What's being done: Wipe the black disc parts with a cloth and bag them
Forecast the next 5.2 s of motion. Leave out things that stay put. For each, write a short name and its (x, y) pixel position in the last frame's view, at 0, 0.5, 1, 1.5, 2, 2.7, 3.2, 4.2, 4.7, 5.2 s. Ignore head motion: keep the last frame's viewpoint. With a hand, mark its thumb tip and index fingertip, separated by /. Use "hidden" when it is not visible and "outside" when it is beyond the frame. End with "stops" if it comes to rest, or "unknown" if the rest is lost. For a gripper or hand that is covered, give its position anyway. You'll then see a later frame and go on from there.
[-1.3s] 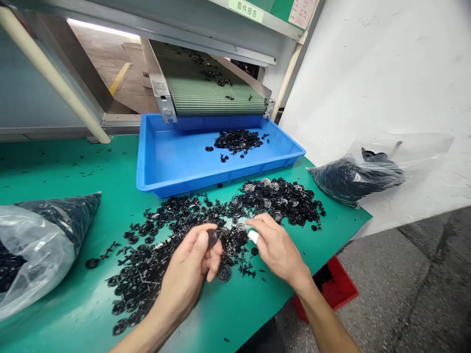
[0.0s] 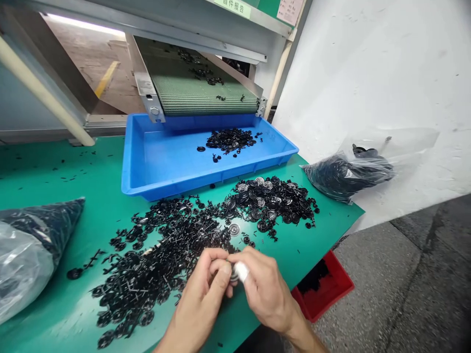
stack of black discs: (233, 275) (207, 243) (214, 260) (225, 260) (222, 241) (214, 264) (239, 243) (228, 236) (225, 263) (245, 265)
black ridged disc: (234, 229) (233, 229) (236, 240) hidden hidden hidden hidden hidden hidden hidden
left hand: (232, 262)/(231, 263) (208, 231)/(211, 235) (233, 247)/(233, 247) (231, 262)/(233, 264) (223, 242)/(223, 232) (226, 242)/(226, 240) (243, 242)/(242, 260) (232, 232)/(235, 233) (237, 237)/(239, 242) (246, 260)/(239, 280)
right hand: (243, 273)/(224, 266) (245, 231)/(234, 226) (244, 238)/(233, 230) (237, 249)/(227, 252) (264, 229)/(246, 222) (266, 211)/(254, 209) (247, 245)/(234, 239) (264, 211)/(251, 210) (259, 219)/(249, 207) (263, 269)/(239, 261)

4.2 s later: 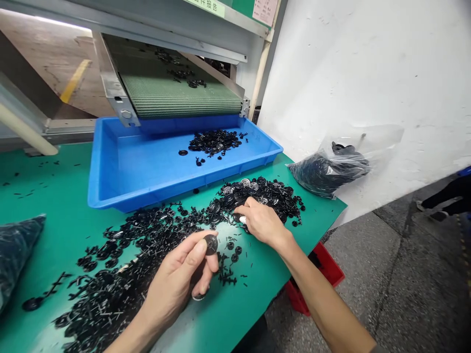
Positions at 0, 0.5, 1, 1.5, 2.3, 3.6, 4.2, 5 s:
stack of black discs: (210, 245) (208, 273) (229, 273) (230, 277) (83, 243) hidden hidden (135, 263)
left hand: (212, 240)/(218, 241) (221, 244)/(224, 249) (229, 268)/(223, 290) (231, 273)/(220, 301) (98, 216)/(110, 204) (187, 243)/(189, 243) (188, 253)/(185, 260) (142, 225)/(147, 239)
right hand: (250, 214)/(237, 213) (244, 223)/(233, 211) (249, 275)/(222, 270) (243, 282)/(227, 284) (211, 241)/(205, 238) (206, 237)/(195, 230) (206, 263)/(187, 260) (206, 294)/(202, 299)

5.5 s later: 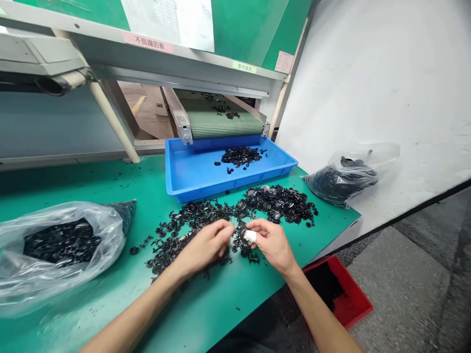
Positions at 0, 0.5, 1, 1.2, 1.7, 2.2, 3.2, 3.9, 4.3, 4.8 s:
stack of black discs: (205, 224) (207, 225) (209, 226) (206, 218) (215, 233) (218, 236) hidden (190, 226) (205, 238) (250, 256)
left hand: (235, 228)/(233, 235) (242, 230)/(233, 250) (217, 208)/(222, 225) (210, 205)/(217, 215) (226, 218)/(222, 217) (227, 218)/(229, 219) (238, 231)/(228, 232) (187, 213)/(193, 208) (207, 215)/(213, 221) (255, 239)/(250, 258)
right hand: (250, 236)/(244, 230) (247, 242)/(236, 242) (251, 224)/(242, 222) (252, 227)/(241, 226) (256, 230)/(252, 228) (251, 216)/(240, 212) (262, 214)/(254, 204) (223, 228)/(219, 214) (252, 216)/(249, 205) (265, 255)/(252, 249)

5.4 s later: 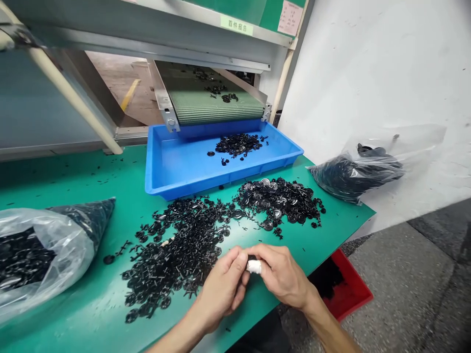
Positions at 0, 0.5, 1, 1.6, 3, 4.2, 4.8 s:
stack of black discs: (249, 261) (234, 277) (233, 267) (260, 261) (236, 260) (255, 255) (264, 254)
left hand: (250, 250)/(245, 274) (240, 254)/(244, 280) (240, 244)/(244, 251) (262, 260)/(246, 279) (244, 231)/(248, 243) (264, 233)/(259, 245) (272, 224)/(268, 239)
right hand: (257, 262)/(241, 258) (246, 216)/(234, 216) (255, 220)/(247, 213) (270, 268)/(260, 264) (279, 234)/(264, 237) (308, 223)/(299, 215) (296, 225)/(285, 212)

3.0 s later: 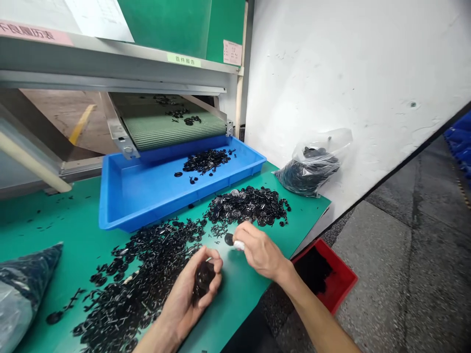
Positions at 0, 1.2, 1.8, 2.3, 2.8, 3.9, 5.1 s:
stack of black discs: (204, 278) (224, 268) (232, 264) (238, 247) hidden (317, 139) hidden
left hand: (211, 246)/(216, 258) (232, 244)/(227, 257) (237, 234)/(236, 249) (243, 243)/(239, 260) (242, 253)/(234, 273) (332, 128)/(326, 129) (253, 207)/(254, 197)
right hand: (246, 242)/(233, 248) (276, 225)/(268, 220) (264, 229)/(254, 219) (247, 245)/(245, 235) (250, 260)/(239, 264) (250, 243)/(242, 236) (235, 237)/(229, 236)

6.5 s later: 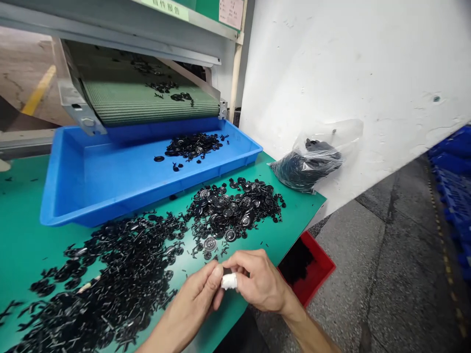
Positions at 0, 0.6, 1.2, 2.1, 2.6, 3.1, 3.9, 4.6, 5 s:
stack of black discs: (226, 272) (215, 264) (219, 261) (217, 258) (216, 266) (224, 255) (212, 252) (220, 255) (224, 266)
left hand: (226, 268)/(217, 303) (215, 255)/(224, 255) (216, 250)/(216, 271) (217, 252)/(221, 250) (219, 251)/(220, 262) (221, 254)/(222, 270) (215, 244)/(220, 248) (218, 248)/(217, 269) (224, 254)/(217, 277)
right hand: (233, 274)/(223, 276) (244, 236)/(230, 233) (236, 264)/(219, 256) (257, 221)/(246, 218) (241, 251)/(226, 260) (233, 258)/(220, 253) (239, 225)/(225, 214) (229, 258)/(216, 250) (230, 259)/(217, 261)

